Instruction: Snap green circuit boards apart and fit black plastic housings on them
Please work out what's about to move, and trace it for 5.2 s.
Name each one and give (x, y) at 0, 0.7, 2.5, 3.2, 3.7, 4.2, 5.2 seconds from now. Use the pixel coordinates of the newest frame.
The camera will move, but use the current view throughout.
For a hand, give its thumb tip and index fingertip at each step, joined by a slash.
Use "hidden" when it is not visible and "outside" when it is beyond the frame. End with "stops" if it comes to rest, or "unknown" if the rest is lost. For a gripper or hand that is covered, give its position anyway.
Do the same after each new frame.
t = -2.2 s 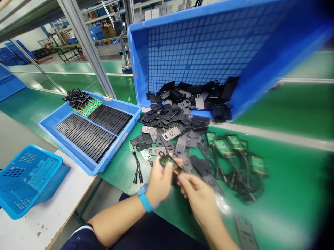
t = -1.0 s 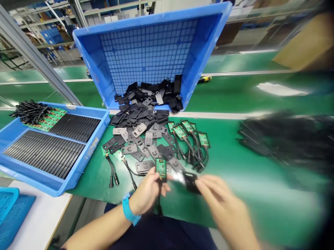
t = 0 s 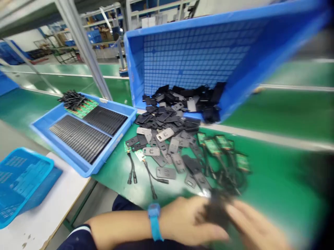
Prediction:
black plastic housing base: (215, 214) (208, 206) hidden hidden hidden hidden hidden
black plastic housing cover: (217, 210) (209, 204) hidden hidden hidden hidden hidden
green circuit board with cables: (140, 156) (140, 156) (141, 165) (142, 162) (189, 168) (213, 172) (179, 169)
black plastic housing base: hidden hidden hidden hidden hidden (175, 123) (179, 168)
left hand: (225, 235)/(222, 211) (203, 215)/(209, 197) (140, 157)/(143, 157) (171, 122)/(170, 116) (194, 125)/(192, 123) (180, 127)/(181, 124) (185, 165)/(184, 165)

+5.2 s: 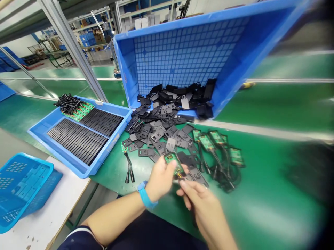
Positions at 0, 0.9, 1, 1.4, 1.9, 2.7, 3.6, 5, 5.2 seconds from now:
green circuit board with cables: (174, 165) (180, 166) (174, 165) (173, 164) (171, 167) (155, 159) hidden hidden hidden
black plastic housing base: (173, 164) (169, 157) (169, 158) (172, 163) (171, 166) (156, 159) (169, 174) (291, 183) (291, 183)
black plastic housing cover: hidden hidden hidden hidden (185, 158) (184, 159) (169, 172) (291, 182) (291, 182)
left hand: (177, 160)/(177, 160) (173, 168)/(175, 151) (175, 170)/(176, 151) (176, 167)/(177, 155) (174, 162)/(174, 159) (152, 153)/(158, 159) (174, 179)/(172, 167) (172, 126)/(175, 121) (169, 129)/(172, 123)
right hand: (181, 181)/(179, 186) (191, 183)/(189, 190) (184, 181)/(183, 187) (181, 180)/(180, 186) (180, 180)/(178, 181) (186, 163)/(188, 159) (185, 179)/(173, 169) (191, 172)/(188, 165) (155, 175)/(150, 170)

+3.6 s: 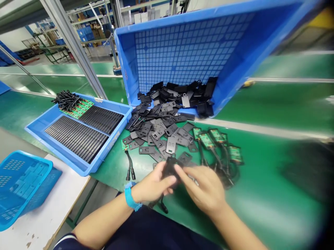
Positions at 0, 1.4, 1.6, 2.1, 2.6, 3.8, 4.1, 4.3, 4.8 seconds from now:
black plastic housing base: (170, 172) (291, 181) (291, 181) (291, 181) hidden hidden hidden hidden hidden
black plastic housing cover: (171, 170) (291, 179) (291, 179) (291, 179) hidden hidden hidden hidden hidden
green circuit board with cables: (125, 145) (125, 145) (125, 145) (125, 145) (136, 149) (153, 155) (150, 156) (151, 156) (150, 159)
black plastic housing base: hidden hidden hidden (190, 118) (105, 134) (151, 155) (149, 155) (150, 156) (149, 158)
left hand: (176, 177)/(173, 165) (174, 124)/(176, 119) (170, 127)/(173, 121) (190, 115)/(186, 114) (114, 132)/(111, 126) (153, 152)/(153, 149) (152, 150)/(152, 149) (153, 152)/(153, 150) (152, 155)/(152, 152)
right hand: (187, 177)/(176, 167) (193, 170)/(189, 162) (156, 173)/(151, 168) (132, 160)/(128, 154) (149, 160)/(148, 164) (168, 169)/(166, 173) (161, 169)/(162, 178) (160, 170)/(160, 176) (162, 171)/(159, 174)

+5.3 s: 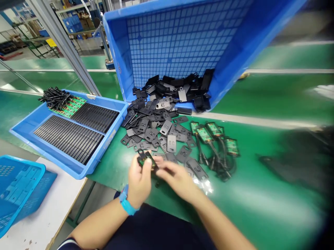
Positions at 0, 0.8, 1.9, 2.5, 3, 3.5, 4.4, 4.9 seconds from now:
black plastic housing base: (147, 160) (158, 156) (295, 172) (295, 172) (295, 172) hidden hidden hidden
black plastic housing cover: hidden (159, 154) (295, 170) (295, 170) (295, 170) hidden hidden hidden
cabled circuit board in black base: (195, 128) (195, 128) (195, 122) (184, 153) (197, 163) (296, 170) stops
black plastic housing cover: hidden hidden (201, 167) (196, 158) (201, 161) (298, 168) stops
cabled circuit board in black base: (204, 134) (204, 134) (204, 134) (204, 134) (204, 134) (203, 126) (146, 133) (172, 153)
left hand: (147, 155)/(147, 150) (160, 158)/(162, 153) (191, 122)/(190, 125) (183, 152)/(186, 156) (194, 168)/(190, 151) (211, 131)/(205, 135) (149, 131)/(152, 131) (172, 150)/(171, 151)
right hand: (160, 164)/(156, 165) (161, 156)/(165, 160) (197, 170)/(197, 164) (202, 166)/(193, 158) (204, 160)/(196, 151) (303, 160)/(301, 160) (188, 173)/(188, 159) (206, 157)/(196, 156)

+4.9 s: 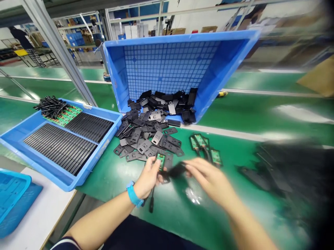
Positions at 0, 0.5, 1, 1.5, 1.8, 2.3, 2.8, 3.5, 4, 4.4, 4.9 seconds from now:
cabled circuit board in black base: (160, 162) (167, 169) (239, 177) (263, 184) stops
black plastic housing cover: (176, 170) (168, 167) (240, 175) (263, 182) stops
cabled circuit board in black base: (194, 143) (194, 143) (194, 143) (193, 123) (146, 127) (169, 167) (170, 178) (186, 183) (238, 170) stops
black plastic housing cover: hidden hidden hidden (166, 174) (178, 172) (175, 177) (172, 176) (187, 181) (238, 168) stops
cabled circuit board in black base: (200, 140) (200, 140) (200, 140) (200, 140) (200, 140) (200, 140) (200, 140) (200, 140) (198, 138) (139, 129) (157, 152)
black plastic housing cover: hidden hidden hidden hidden hidden hidden hidden hidden hidden (173, 150) (164, 156)
left hand: (159, 160)/(160, 161) (170, 175)/(171, 165) (214, 157)/(203, 161) (189, 120)/(195, 125) (151, 128)/(151, 130) (168, 169)/(171, 175) (174, 181)/(176, 173) (191, 189)/(186, 168) (201, 130)/(199, 129) (140, 127)/(144, 128) (160, 157)/(163, 157)
right hand: (188, 166)/(180, 165) (177, 164)/(178, 164) (249, 168)/(242, 171) (163, 180)/(165, 175) (183, 178)/(178, 179) (179, 177)/(183, 170) (176, 178)/(185, 168) (199, 177)/(192, 175) (191, 167)/(189, 166) (173, 151)/(172, 147) (168, 156)/(167, 156)

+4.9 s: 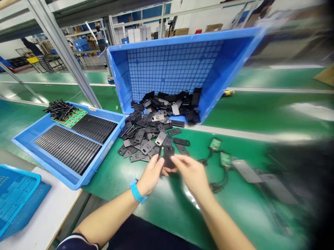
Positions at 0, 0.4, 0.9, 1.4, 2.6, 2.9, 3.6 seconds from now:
cabled circuit board in black base: (161, 153) (169, 162) (252, 179) (250, 174) (250, 174) (250, 174) hidden
black plastic housing cover: (169, 157) (171, 160) (252, 178) (250, 173) (250, 173) (250, 173) hidden
cabled circuit board in black base: (216, 144) (216, 144) (216, 144) (197, 120) (171, 167) (178, 171) (296, 183)
black plastic housing cover: hidden hidden hidden (199, 154) (172, 165) (179, 169) (296, 181)
cabled circuit board in black base: (225, 160) (225, 160) (225, 160) (225, 160) (225, 160) (225, 160) (214, 150)
left hand: (165, 158)/(168, 158) (171, 166)/(172, 157) (219, 170)/(211, 157) (194, 116)/(196, 118) (174, 173)/(176, 163) (178, 179)/(174, 160) (214, 148)/(213, 149)
right hand: (173, 157)/(171, 157) (176, 161)/(176, 157) (262, 175)/(258, 172) (195, 153)/(192, 152) (175, 160)/(179, 161) (179, 169)/(175, 168) (228, 158)/(222, 155)

